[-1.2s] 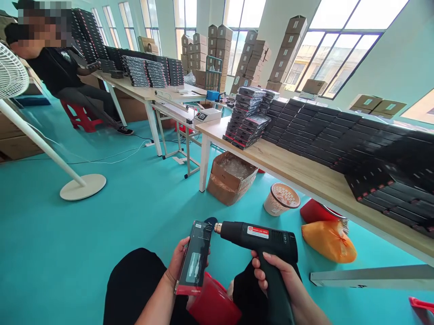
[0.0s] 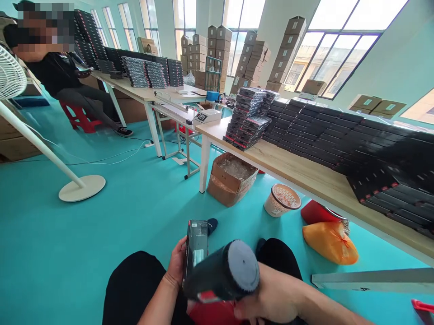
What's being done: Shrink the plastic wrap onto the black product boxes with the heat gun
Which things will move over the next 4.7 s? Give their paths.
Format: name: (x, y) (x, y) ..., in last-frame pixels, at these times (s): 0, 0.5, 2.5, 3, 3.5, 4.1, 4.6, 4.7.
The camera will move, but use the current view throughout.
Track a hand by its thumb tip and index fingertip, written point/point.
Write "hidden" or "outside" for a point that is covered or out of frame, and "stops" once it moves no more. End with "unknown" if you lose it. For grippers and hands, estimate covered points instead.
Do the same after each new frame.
black heat gun: (224, 275) (227, 259) hidden hidden (263, 247) (243, 246) (260, 235) (261, 237)
black product box in plastic wrap: (197, 250) hidden (184, 240) (185, 244) (199, 239) (196, 244) (198, 238) (199, 240)

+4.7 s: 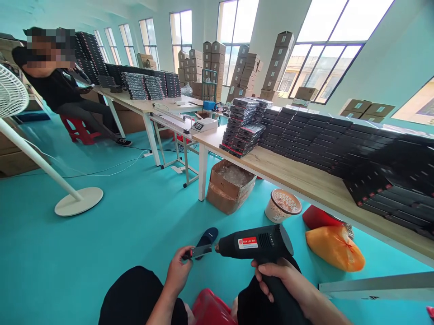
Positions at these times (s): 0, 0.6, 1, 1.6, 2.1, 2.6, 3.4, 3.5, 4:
black heat gun: (259, 246) (232, 250) (248, 239) (245, 239) (250, 234) (232, 270) (237, 288) (239, 270) (235, 273)
black product box in plastic wrap: (197, 252) (187, 255) (195, 251) (196, 252) (192, 257) (182, 261) (180, 264) (184, 262) (188, 264)
left hand: (190, 260)/(194, 247) (189, 260)/(194, 248) (188, 260)/(192, 246) (187, 261)/(192, 248) (186, 256)/(187, 248) (179, 254)/(180, 250) (176, 244)/(186, 249) (177, 245)/(190, 244) (179, 246)/(194, 244)
right hand: (255, 263)/(251, 264) (235, 277)/(231, 270) (246, 267)/(243, 264) (241, 265)/(237, 262) (244, 257)/(240, 256) (241, 306)/(238, 303) (253, 324)/(244, 317) (249, 306)/(244, 302) (245, 309)/(245, 309)

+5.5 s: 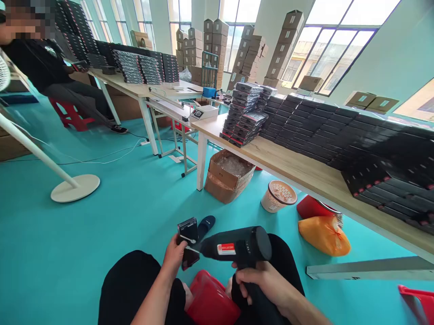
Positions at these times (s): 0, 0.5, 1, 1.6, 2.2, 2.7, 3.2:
black heat gun: (239, 249) (231, 231) (243, 225) (238, 246) (243, 260) (235, 260) (246, 252)
black product box in plastic wrap: (189, 241) (188, 240) (193, 240) (188, 249) (177, 253) (183, 254) (182, 247)
left hand: (188, 241)/(186, 234) (193, 244)/(191, 235) (192, 245)/(192, 235) (184, 242)/(186, 240) (174, 229)/(191, 232) (177, 233)/(186, 237) (170, 239)/(171, 242)
right hand: (233, 275)/(229, 271) (234, 252)/(232, 248) (244, 245)/(241, 242) (242, 274)/(238, 270) (256, 287)/(247, 283) (249, 289)/(245, 283) (235, 272)/(231, 274)

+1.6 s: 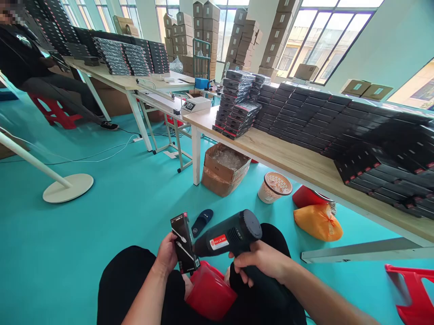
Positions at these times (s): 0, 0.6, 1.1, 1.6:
black heat gun: (232, 238) (237, 251) (229, 252) (240, 243)
black product box in plastic wrap: (184, 243) (174, 248) (180, 248) (179, 241)
left hand: (180, 236)/(182, 234) (170, 224)/(187, 226) (174, 228)/(182, 231) (167, 234)/(168, 237)
right hand: (236, 265)/(232, 261) (249, 276)/(241, 273) (243, 278)/(239, 272) (229, 263)/(226, 265)

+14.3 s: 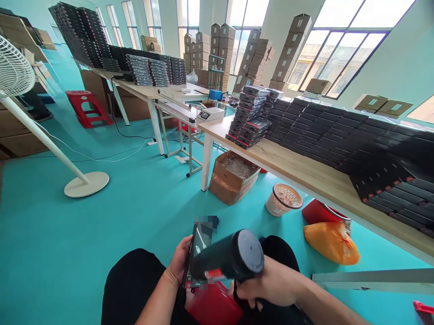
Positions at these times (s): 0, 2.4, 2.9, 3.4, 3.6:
black heat gun: (229, 260) (240, 251) (245, 240) (252, 243) (258, 247)
black product box in plastic wrap: (199, 251) (183, 240) stops
left hand: (196, 236)/(204, 241) (174, 233)/(178, 234) unknown
right hand: (242, 292)/(242, 292) (235, 274)/(231, 270) (236, 263)/(232, 261) (250, 260)/(243, 260) (257, 266)/(249, 266)

